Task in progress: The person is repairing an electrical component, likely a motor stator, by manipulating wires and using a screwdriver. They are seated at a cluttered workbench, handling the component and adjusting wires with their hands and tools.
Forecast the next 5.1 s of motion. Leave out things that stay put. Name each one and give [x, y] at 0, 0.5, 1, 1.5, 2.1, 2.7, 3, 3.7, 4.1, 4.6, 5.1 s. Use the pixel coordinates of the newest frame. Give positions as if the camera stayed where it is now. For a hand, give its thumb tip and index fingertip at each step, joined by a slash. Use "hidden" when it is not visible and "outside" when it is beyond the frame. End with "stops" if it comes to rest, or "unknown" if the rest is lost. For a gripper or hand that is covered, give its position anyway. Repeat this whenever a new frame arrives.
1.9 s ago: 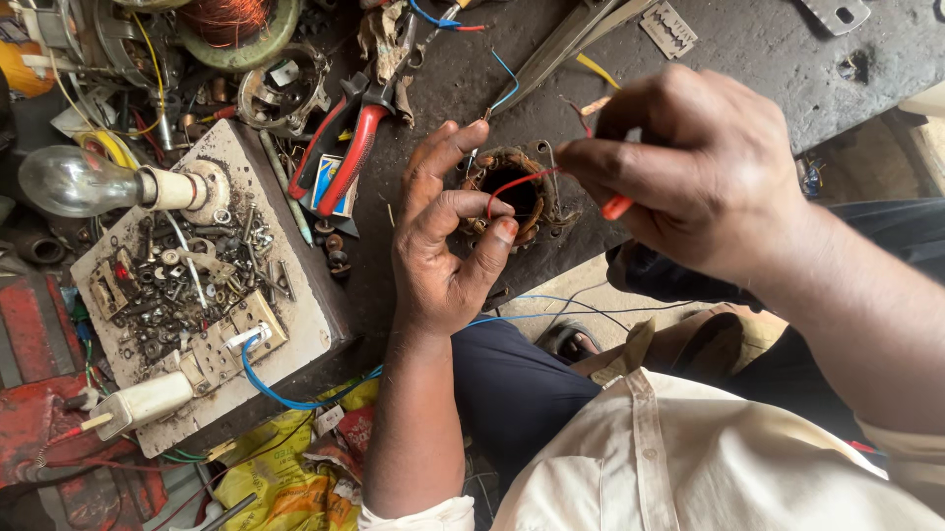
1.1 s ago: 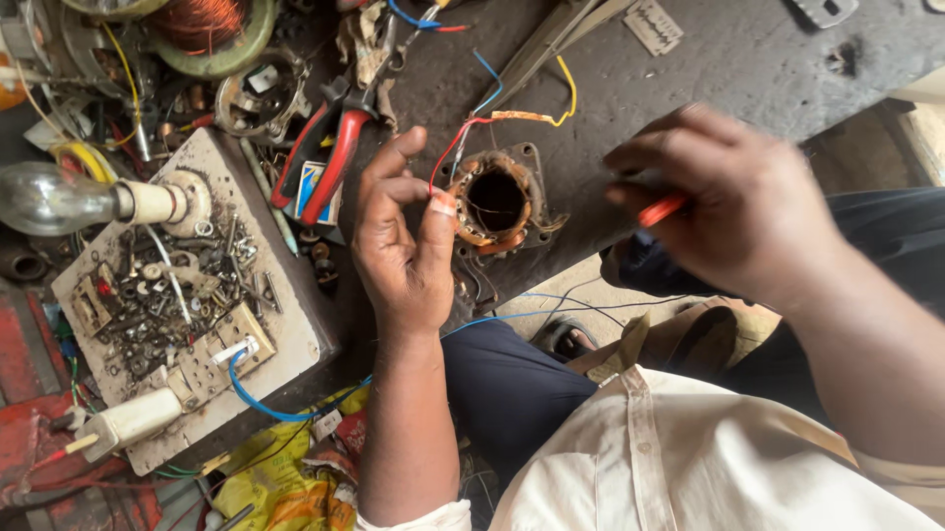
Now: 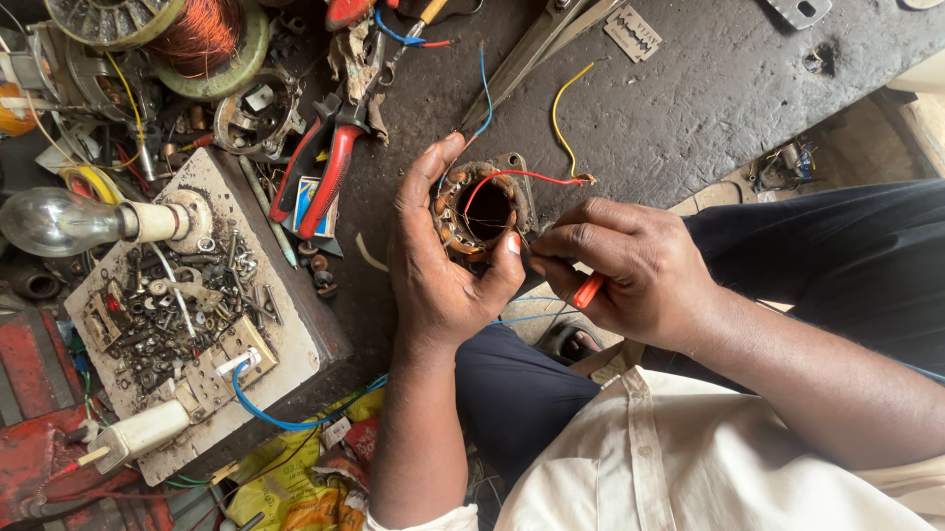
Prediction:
motor stator with copper windings and coloured leads: [483, 209] [483, 211] [487, 211] [489, 208] [487, 210] [485, 214] [482, 215] [477, 214] [489, 249] [480, 259] [473, 269]
small red-handled screwdriver: [594, 285] [588, 256] [583, 269] [584, 284] [589, 271] [573, 223] [564, 223] [719, 247] [660, 228] [598, 258] [568, 246]
left hand: [513, 229]/[432, 153] [505, 227]/[425, 156] [508, 233]/[428, 157] [507, 230]/[441, 164] [504, 235]/[444, 172] [540, 250]/[429, 157] [546, 257]/[429, 154] [514, 259]/[387, 141] [486, 301]/[421, 130] [465, 309]/[417, 148] [476, 321]/[405, 152]
right hand: [543, 273]/[541, 248] [544, 243]/[559, 195] [532, 248]/[566, 188] [536, 250]/[563, 198] [537, 249]/[545, 228] [539, 209]/[535, 183] [521, 212]/[523, 184] [718, 212]/[677, 255] [700, 253]/[646, 235] [593, 277]/[581, 260] [567, 273]/[547, 246]

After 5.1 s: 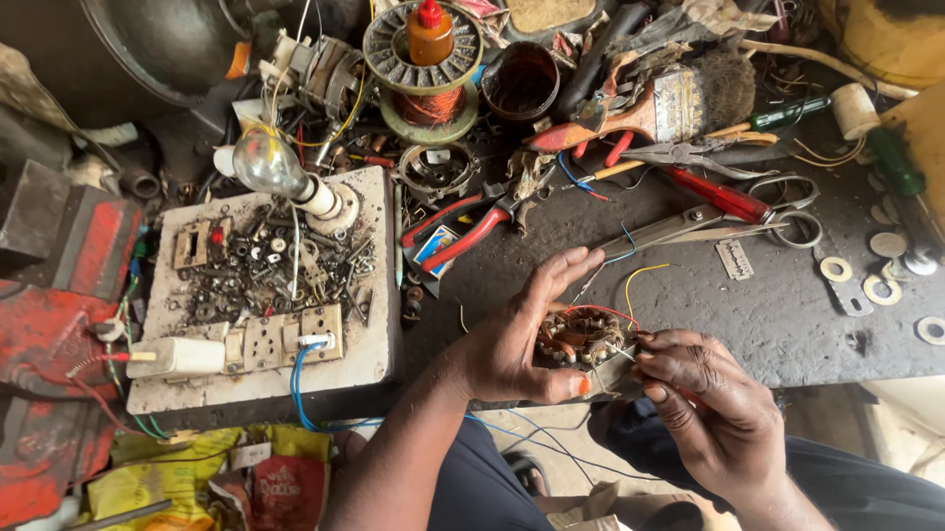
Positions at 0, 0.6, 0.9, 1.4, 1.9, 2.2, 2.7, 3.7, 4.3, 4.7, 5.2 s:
motor stator with copper windings and coloured leads: [588, 347] [589, 347] [589, 350] [589, 348] [586, 349] [593, 346] [619, 339] [636, 330] stops
small red-handled screwdriver: [660, 369] [649, 368] [641, 365] [646, 366] [644, 370] [660, 395] [677, 378] [703, 400] [721, 392] [753, 397] [754, 437]
left hand: [579, 384]/[574, 245] [572, 388]/[574, 251] [573, 396]/[574, 248] [571, 396]/[580, 254] [576, 401]/[580, 257] [590, 394]/[574, 249] [652, 389]/[596, 259] [702, 380]/[673, 272] [658, 387]/[619, 290] [595, 405]/[578, 367] [590, 404]/[577, 387]
right hand: [648, 388]/[645, 361] [648, 383]/[642, 364] [638, 382]/[634, 362] [638, 379]/[636, 361] [642, 379]/[639, 370] [665, 409]/[669, 396] [679, 397]/[680, 378] [697, 407]/[702, 388] [715, 389]/[729, 370] [751, 402]/[762, 392] [752, 444]/[763, 432]

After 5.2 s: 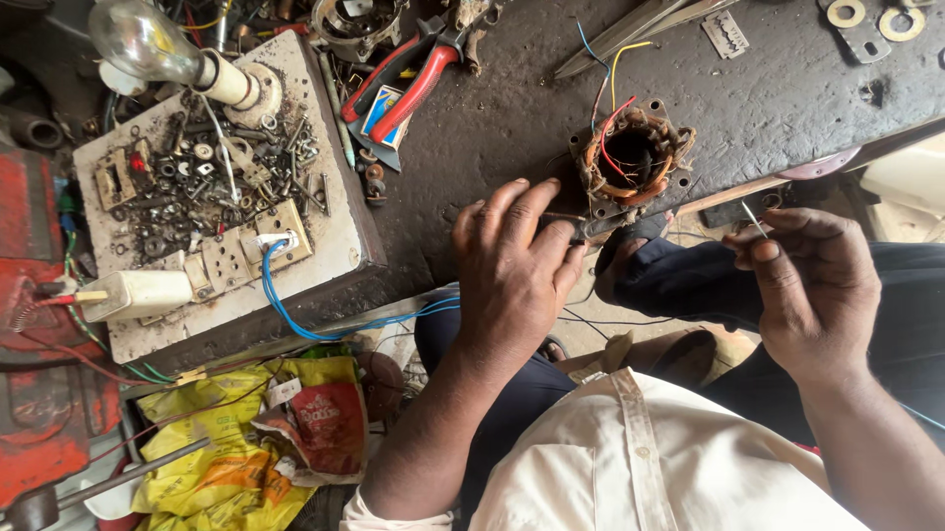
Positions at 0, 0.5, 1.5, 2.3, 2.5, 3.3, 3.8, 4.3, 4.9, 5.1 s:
motor stator with copper windings and coloured leads: [632, 159] [632, 159] [632, 159] [632, 159] [632, 159] [632, 159] [618, 154] [629, 159] [647, 166] [650, 165]
small red-handled screwdriver: [765, 237] [747, 248] [694, 264] [686, 266] [686, 264] [706, 263] [709, 262] [676, 250] [678, 241] [678, 238]
left hand: [585, 246]/[567, 231] [598, 257]/[585, 243] [573, 251]/[583, 230] [557, 225]/[559, 202] [562, 239]/[567, 217] [605, 191]/[594, 66] [596, 194]/[659, 75] [608, 180]/[667, 91] [625, 178]/[679, 84] [625, 181]/[684, 78]
right hand: [764, 245]/[774, 230] [747, 258]/[758, 231] [695, 277]/[696, 245] [686, 277]/[687, 245] [687, 275]/[687, 243] [706, 275]/[708, 245] [711, 272]/[710, 244] [676, 255]/[680, 216] [689, 241]/[682, 212] [685, 240]/[684, 213]

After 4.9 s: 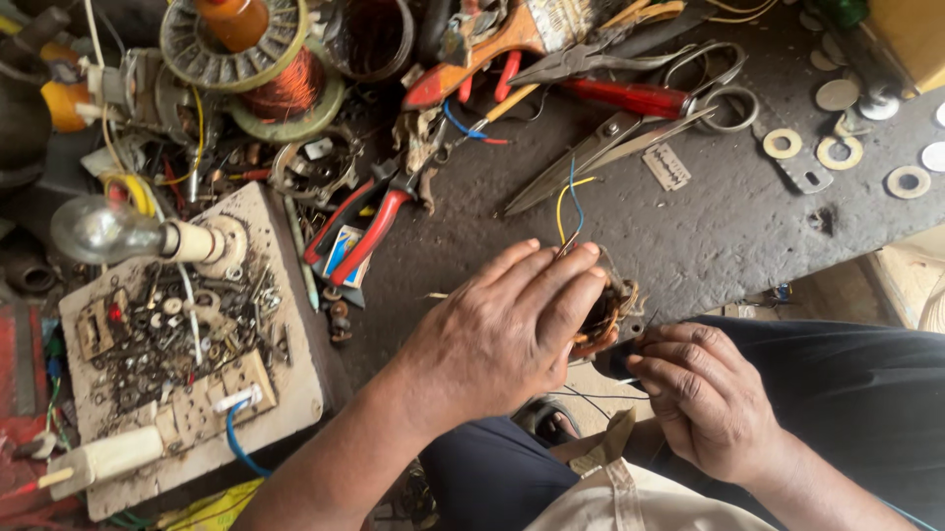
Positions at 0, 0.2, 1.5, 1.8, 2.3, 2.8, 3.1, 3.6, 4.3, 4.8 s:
small red-handled screwdriver: [635, 382] [635, 379] [671, 381] [669, 383] [649, 393] [646, 392] [667, 399] [742, 377] [749, 422] [671, 424]
left hand: [567, 335]/[595, 263] [566, 340]/[598, 259] [595, 348]/[606, 251] [595, 352]/[603, 251] [586, 356]/[598, 252] [587, 353]/[592, 246] [584, 357]/[585, 242] [581, 351]/[571, 252] [578, 368]/[567, 264] [585, 366]/[568, 262]
right hand: [649, 377]/[634, 355] [644, 377]/[636, 356] [632, 391]/[625, 316] [633, 402]/[618, 314] [628, 424]/[601, 313] [629, 425]/[599, 316] [636, 430]/[606, 316] [715, 415]/[730, 338] [762, 411]/[765, 390] [708, 444]/[689, 416]

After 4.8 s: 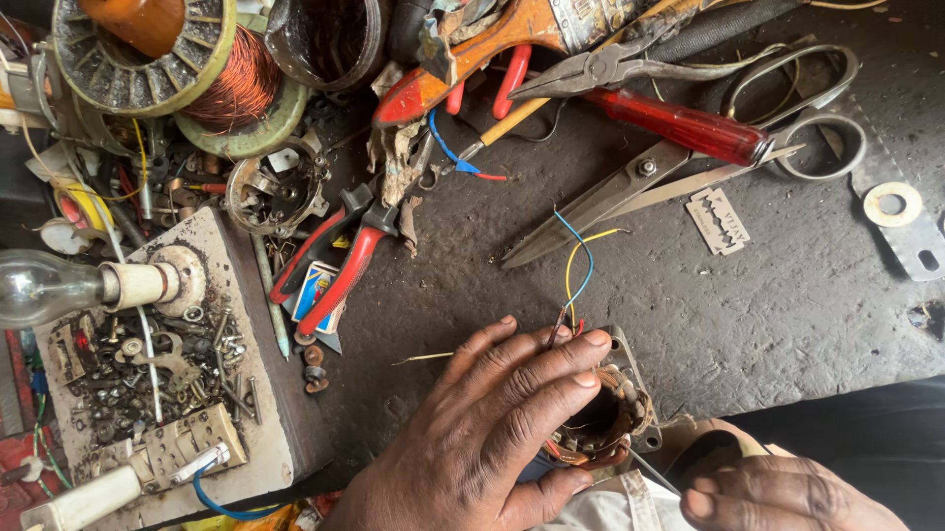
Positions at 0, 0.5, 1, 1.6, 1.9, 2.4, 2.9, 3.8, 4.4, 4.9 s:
motor stator with copper windings and coloured leads: [598, 409] [603, 409] [597, 410] [578, 411] [571, 416] [568, 419] [567, 415] [562, 425] stops
small red-handled screwdriver: [684, 497] [668, 507] [696, 499] [684, 488] [674, 495] [673, 504] [672, 517] [566, 519] [562, 506] [564, 494]
left hand: [591, 483]/[584, 374] [596, 482]/[586, 373] [572, 474]/[595, 378] [564, 464]/[574, 387] [561, 456]/[567, 383] [563, 449]/[565, 369] [560, 440]/[558, 374] [565, 436]/[543, 388] stops
right hand: [723, 530]/[706, 493] [719, 517]/[698, 497] [715, 521]/[721, 508] [693, 519]/[717, 527] [679, 513]/outside [682, 518]/outside outside outside [544, 527]/outside [546, 530]/[520, 506]

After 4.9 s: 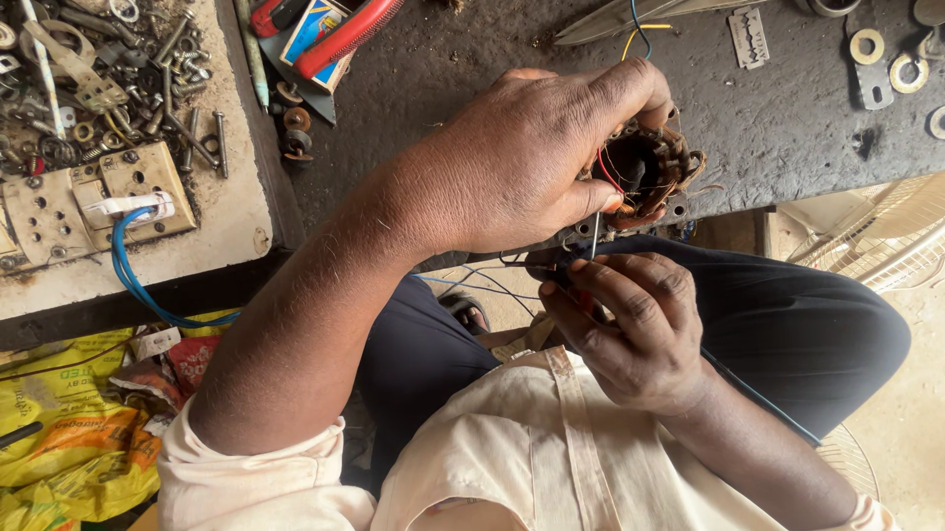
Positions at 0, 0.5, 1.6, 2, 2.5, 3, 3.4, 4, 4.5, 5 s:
motor stator with copper windings and coloured leads: [639, 171] [639, 171] [626, 165] [612, 163] [597, 168] [595, 169] [592, 169] [601, 172] [615, 175] [626, 173]
small red-handled screwdriver: [588, 274] [588, 273] [595, 280] [662, 295] [680, 285] [682, 281] [679, 275] [702, 253] [734, 205] [732, 212]
left hand: [624, 198]/[651, 111] [627, 199]/[654, 109] [566, 202]/[576, 151] [562, 216]/[564, 154] [564, 206]/[556, 145] [561, 214]/[558, 152] [560, 211]/[552, 154] [567, 210]/[564, 144] [569, 208]/[578, 153] [570, 204]/[575, 158]
right hand: [557, 317]/[543, 288] [543, 303]/[538, 290] [548, 316]/[549, 301] [649, 308]/[659, 311] [669, 287]/[694, 273] [675, 294]/[705, 278] [674, 280]/[695, 270] [702, 265]/[722, 243] [748, 223]/[772, 189] [752, 236]/[769, 205]

